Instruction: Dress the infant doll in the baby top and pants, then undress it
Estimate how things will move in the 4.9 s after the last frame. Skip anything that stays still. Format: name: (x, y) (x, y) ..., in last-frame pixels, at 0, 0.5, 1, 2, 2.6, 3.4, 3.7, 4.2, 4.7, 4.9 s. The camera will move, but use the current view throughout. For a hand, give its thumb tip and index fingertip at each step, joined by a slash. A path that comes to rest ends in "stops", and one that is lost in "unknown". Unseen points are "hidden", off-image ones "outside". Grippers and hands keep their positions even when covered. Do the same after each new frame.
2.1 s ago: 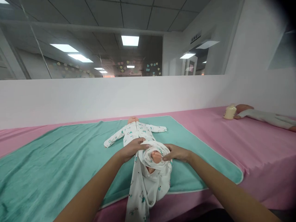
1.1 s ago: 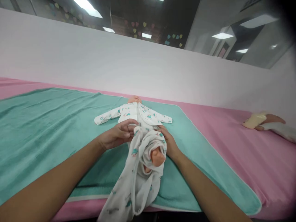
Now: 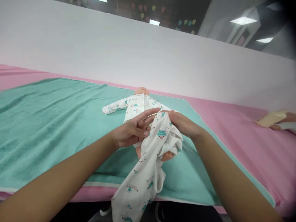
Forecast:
white printed baby pants: (155, 151) (152, 154) (142, 149) (145, 143) (141, 139) (146, 139) (149, 142) (147, 133) (152, 154) (156, 155)
left hand: (150, 136)/(157, 111) (151, 144)/(154, 144) (146, 118)/(145, 123) (150, 120)/(153, 124) (143, 110)/(150, 113) (151, 119)/(152, 124) (153, 119)/(153, 122) (150, 119)/(151, 116) (150, 148)/(153, 130) (142, 134)/(145, 126)
right hand: (167, 113)/(155, 119) (166, 121)/(166, 120) (151, 131)/(147, 127) (156, 119)/(146, 116) (154, 124)/(147, 119) (151, 130)/(144, 129) (155, 131)/(145, 140) (148, 138)/(141, 142) (152, 129)/(149, 136) (151, 138)/(148, 137)

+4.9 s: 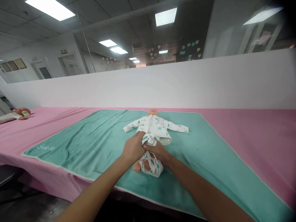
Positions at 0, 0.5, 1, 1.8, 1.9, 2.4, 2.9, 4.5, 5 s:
white printed baby pants: (151, 159) (138, 168) (139, 170) (145, 154) (144, 152) (145, 155) stops
white printed baby top: (153, 125) (153, 125) (153, 125) (153, 125) (153, 125) (153, 125) (149, 124) (161, 125) (163, 127)
left hand: (143, 145)/(146, 140) (135, 166)/(137, 161) unknown
right hand: (144, 146)/(145, 146) (137, 159)/(137, 154) (136, 156)/(139, 155) (148, 144)/(149, 141) (151, 142)/(152, 140) (156, 139)/(161, 145) (157, 138)/(161, 141) (172, 129)/(174, 135) (178, 131)/(181, 128)

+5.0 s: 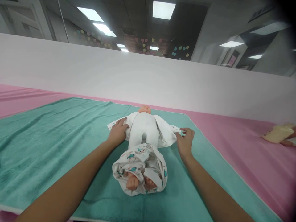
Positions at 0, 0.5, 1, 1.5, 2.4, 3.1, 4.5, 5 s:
white printed baby pants: (140, 164) (140, 165) (143, 170) (140, 164) (138, 160) (142, 153) (144, 149) (144, 147)
infant doll: (144, 131) (144, 131) (146, 131) (144, 129) (145, 131) (145, 130) (144, 123) (144, 123)
left hand: (123, 131)/(129, 128) (142, 135)/(143, 137) (145, 139)/(145, 144) (146, 144)/(144, 149) (136, 134)/(135, 125) (136, 130)/(136, 126) (136, 123)/(134, 123) (137, 121)/(137, 119)
right hand: (177, 133)/(180, 130) (156, 157)/(156, 160) (165, 178)/(162, 178) (155, 149)/(156, 150) (155, 146)/(156, 141) (155, 142)/(153, 139) (158, 126)/(158, 126) (158, 124)/(155, 123)

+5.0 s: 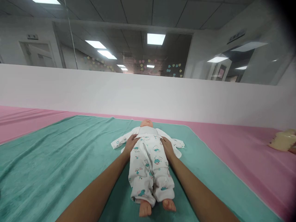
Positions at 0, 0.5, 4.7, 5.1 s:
white printed baby pants: (149, 165) (151, 166) (154, 173) (153, 169)
left hand: (141, 138)/(140, 135) (139, 140)/(139, 140) (139, 146)/(140, 144) (137, 142)/(139, 136)
right hand: (161, 139)/(158, 138) (160, 137)/(160, 142) (158, 144)/(157, 142) (162, 145)/(160, 142)

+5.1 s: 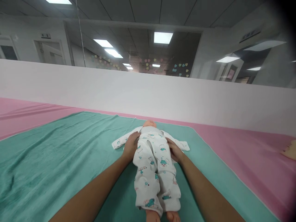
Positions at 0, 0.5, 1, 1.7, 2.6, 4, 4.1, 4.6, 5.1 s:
left hand: (140, 140)/(142, 135) (139, 134)/(141, 133) (145, 131)/(146, 132) (143, 129)/(143, 133) (141, 129)/(140, 132) (144, 128)/(144, 129) (145, 128)/(145, 131) (140, 138)/(139, 138) (139, 129)/(139, 132)
right hand: (164, 144)/(163, 142) (164, 138)/(162, 140) (162, 138)/(162, 143) (163, 136)/(163, 139) (162, 133)/(163, 136) (161, 133)/(160, 135) (164, 133)/(161, 134) (158, 131)/(158, 134) (157, 129)/(159, 132)

